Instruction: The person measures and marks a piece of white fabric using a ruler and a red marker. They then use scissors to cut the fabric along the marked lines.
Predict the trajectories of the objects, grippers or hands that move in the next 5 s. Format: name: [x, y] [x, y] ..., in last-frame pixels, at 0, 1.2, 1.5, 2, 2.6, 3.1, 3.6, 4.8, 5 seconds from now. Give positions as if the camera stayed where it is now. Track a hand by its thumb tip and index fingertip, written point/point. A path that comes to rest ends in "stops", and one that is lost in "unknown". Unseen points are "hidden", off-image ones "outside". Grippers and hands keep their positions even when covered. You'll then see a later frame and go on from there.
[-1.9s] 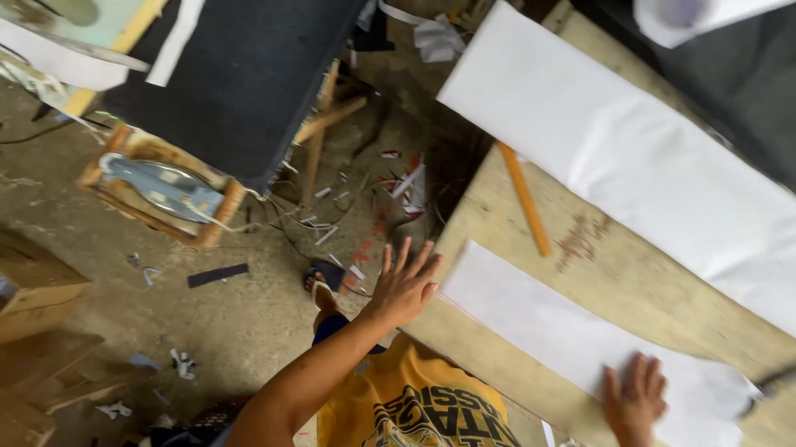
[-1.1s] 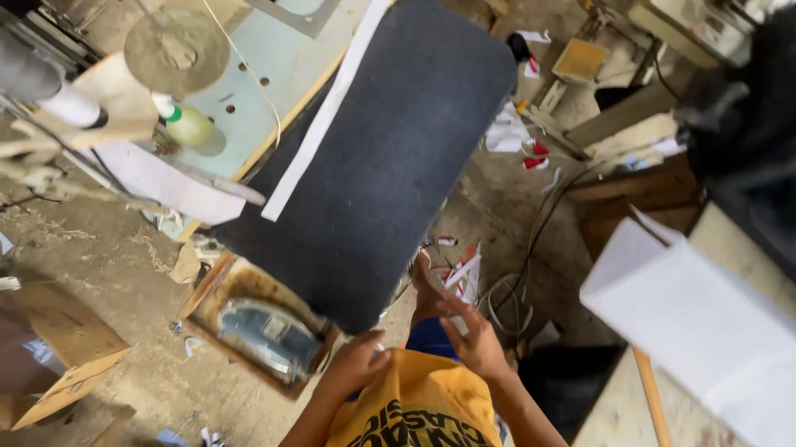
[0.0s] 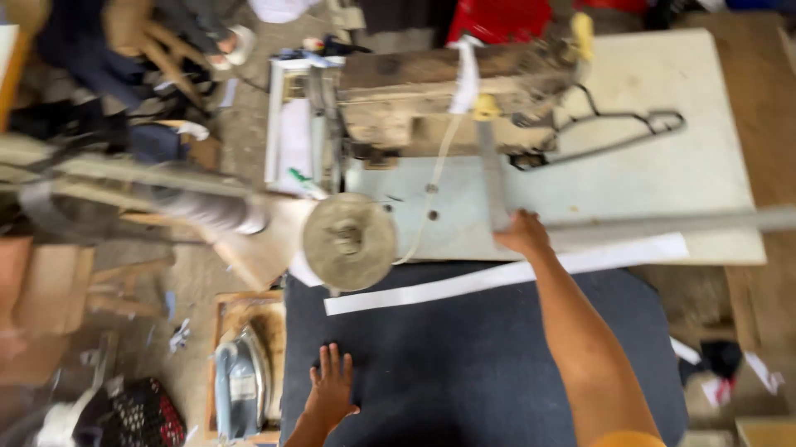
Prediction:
metal L-square ruler: [609, 228] outside outside outside outside outside outside outside outside
left hand: [359, 413]/[349, 354] outside outside outside outside outside outside outside outside
right hand: [489, 235]/[512, 222] outside outside outside outside outside outside outside outside

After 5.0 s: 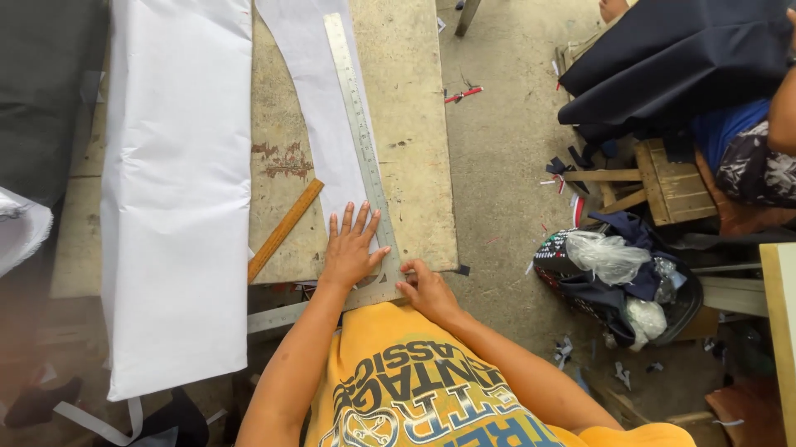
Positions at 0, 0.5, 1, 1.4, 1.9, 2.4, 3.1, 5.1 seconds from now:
metal L-square ruler: [369, 176] [391, 190] [368, 183] [353, 183] [309, 153] [353, 174] [361, 187] [341, 56]
large folded white fabric: [178, 174] [122, 156] [128, 152] [164, 183] stops
left hand: [392, 248]/[378, 213] [159, 254]/[113, 240] [144, 241]/[115, 233] [306, 322]/[297, 277] [263, 298]/[241, 279] [296, 318]/[285, 298] [313, 323]/[296, 287] unknown
right hand: [397, 286]/[401, 271] [425, 282]/[423, 265] [393, 275]/[402, 256] [389, 263]/[390, 264] [384, 257]/[382, 241] [372, 243]/[372, 218] [369, 250]/[370, 222] outside

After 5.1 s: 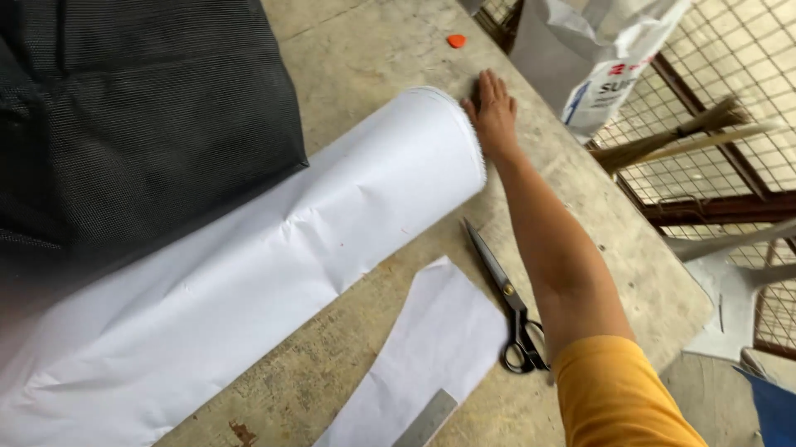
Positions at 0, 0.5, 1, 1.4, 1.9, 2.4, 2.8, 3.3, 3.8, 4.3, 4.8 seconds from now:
metal L-square ruler: [423, 422] [423, 422] outside [346, 435] outside outside outside outside outside outside outside
cut white fabric piece: [404, 366] [404, 366] [404, 366] [404, 366] [404, 366] [333, 409] [327, 438] outside outside outside outside
red tailor's chalk: [456, 41] [438, 181] [417, 334] outside outside hidden hidden hidden hidden hidden hidden
right hand: [465, 98]/[483, 70] [486, 84]/[485, 76] unknown

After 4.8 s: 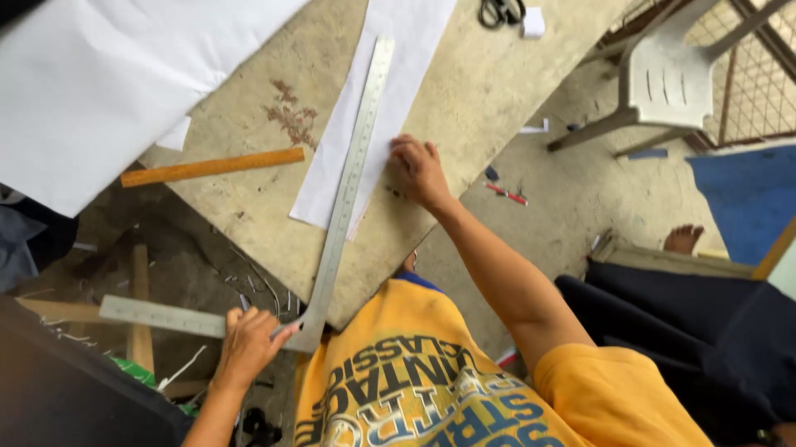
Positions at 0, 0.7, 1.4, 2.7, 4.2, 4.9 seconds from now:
metal L-square ruler: [340, 223] [353, 222] [235, 217] [353, 222] [363, 207] [365, 204]
cut white fabric piece: [348, 112] [348, 112] [347, 176] [354, 152] stops
red tailor's chalk: hidden [399, 230] [329, 270] [425, 158] stops
left hand: [297, 338]/[274, 345] [293, 319]/[269, 323] [192, 332]/[202, 357] [282, 308]/[264, 300] [359, 232]/[367, 203] [359, 231]/[367, 201]
right hand: [396, 163]/[394, 165] [388, 235]/[380, 223] [322, 282]/[322, 270] [381, 177]/[405, 147] [384, 174]/[409, 141] [385, 173]/[409, 140]

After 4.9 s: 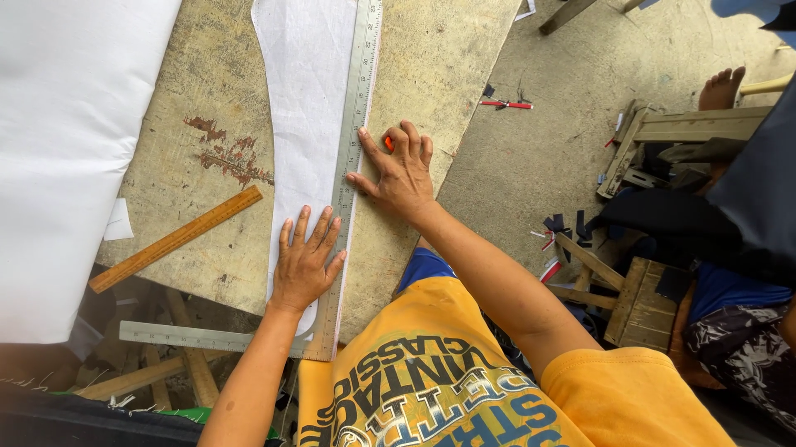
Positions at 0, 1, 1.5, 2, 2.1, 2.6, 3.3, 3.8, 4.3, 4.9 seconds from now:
red tailor's chalk: [388, 143] [330, 177] [325, 179] [324, 170] [327, 170] [342, 68] [341, 65] [343, 262] [351, 255] [360, 247]
left hand: [345, 253]/[340, 219] [340, 234]/[335, 211] [331, 183]/[323, 180] [326, 171]/[321, 179] [328, 169]/[323, 178] [345, 67]/[340, 81] [342, 63]/[338, 80] [340, 262]/[340, 262] [351, 268]/[345, 267] [353, 274]/[343, 263]
right hand: [349, 179]/[361, 131] [347, 153]/[363, 94] [349, 156]/[363, 95] [348, 154]/[363, 93] [348, 153]/[363, 92] [351, 150]/[364, 93] [352, 151]/[365, 93] [350, 154]/[365, 94] [350, 262]/[340, 250] [366, 243]/[354, 230]

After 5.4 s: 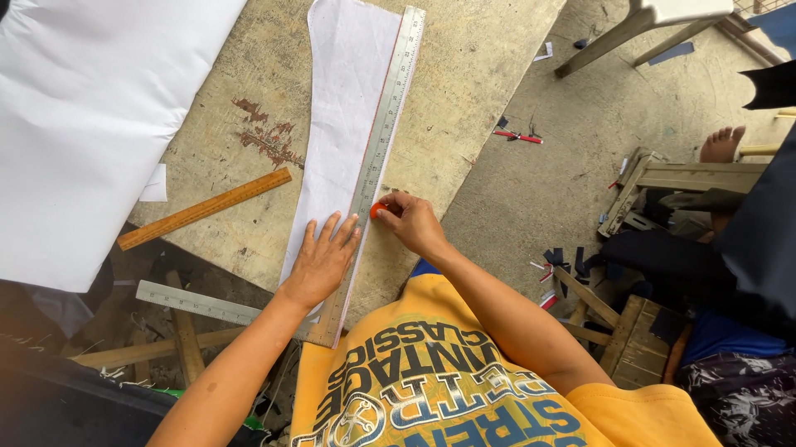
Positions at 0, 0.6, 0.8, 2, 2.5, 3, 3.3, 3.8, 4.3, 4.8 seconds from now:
metal L-square ruler: [363, 201] [363, 201] [363, 201] [363, 201] [363, 201] [363, 210] [361, 213] [285, 66] [287, 40] [287, 40]
red tailor's chalk: [377, 210] [369, 235] [376, 204] [420, 44] outside stops
left hand: [350, 258]/[357, 236] [351, 252]/[358, 233] [348, 252]/[357, 235] [329, 263]/[356, 240] [346, 260]/[358, 238] [318, 327]/[291, 314] [293, 316]/[285, 335] [228, 164]/[216, 154] [368, 261]/[353, 244] [370, 222]/[346, 205]
right hand: [378, 213]/[381, 204] [369, 238]/[371, 233] [378, 204]/[378, 199] [424, 42]/[421, 43] outside [399, 76]/[399, 41] [406, 82]/[419, 34] [380, 234]/[374, 200] outside outside

